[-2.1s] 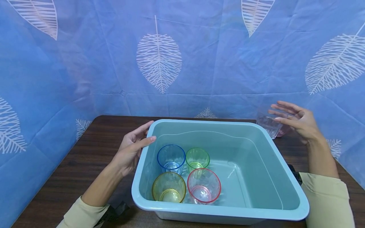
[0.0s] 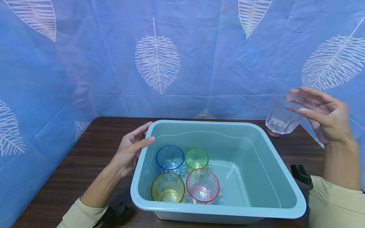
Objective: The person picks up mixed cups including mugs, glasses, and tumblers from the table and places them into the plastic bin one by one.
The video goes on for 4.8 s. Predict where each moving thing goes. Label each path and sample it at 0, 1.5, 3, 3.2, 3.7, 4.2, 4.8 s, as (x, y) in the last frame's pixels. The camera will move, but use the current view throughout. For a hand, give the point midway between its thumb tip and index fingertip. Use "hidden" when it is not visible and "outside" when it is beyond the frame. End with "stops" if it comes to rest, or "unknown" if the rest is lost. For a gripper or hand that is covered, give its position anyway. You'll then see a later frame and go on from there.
clear faceted glass: (287, 115) (288, 118) (247, 142) (246, 144) (245, 150) (243, 156) (244, 162)
right hand: (303, 99) (305, 101) (258, 132) (257, 134) (255, 141) (251, 147) (253, 151)

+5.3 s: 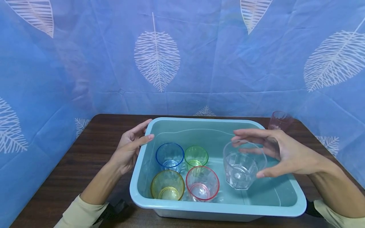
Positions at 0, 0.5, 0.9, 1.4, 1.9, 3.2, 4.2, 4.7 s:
clear faceted glass: (244, 164) (240, 170) (238, 177) (237, 180) (237, 184) (243, 190) stops
right hand: (251, 152) (245, 157) (239, 165) (236, 173) (235, 180) (266, 123) (278, 109) (281, 107)

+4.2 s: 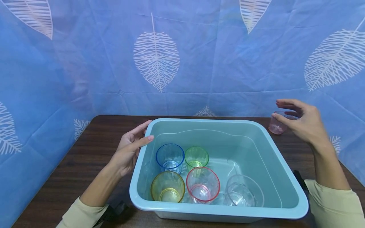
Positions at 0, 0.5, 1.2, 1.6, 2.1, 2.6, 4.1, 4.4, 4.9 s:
right hand: (279, 109) (282, 107) (286, 109) (289, 112) (291, 114) (293, 114) (289, 112) (290, 108) (289, 106)

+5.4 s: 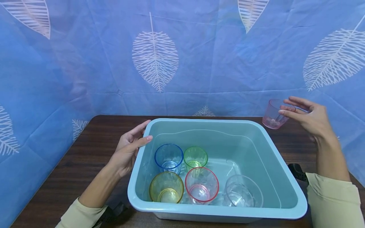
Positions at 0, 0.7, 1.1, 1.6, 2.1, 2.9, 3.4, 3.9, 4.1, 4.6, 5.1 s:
right hand: (289, 105) (293, 102) (293, 102) (296, 102) (298, 101) (299, 100) (299, 100) (297, 101) (296, 102) (294, 104) (287, 107)

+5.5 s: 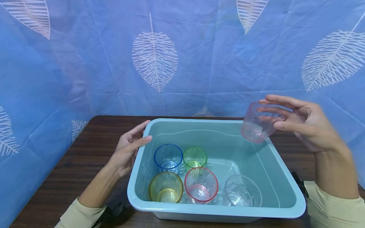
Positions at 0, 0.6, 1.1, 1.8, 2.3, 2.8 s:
pale pink translucent cup: (261, 122) (251, 132) (240, 140) (236, 142) (234, 143) hidden
right hand: (275, 111) (262, 121) (249, 129) (243, 132) (241, 134) unknown

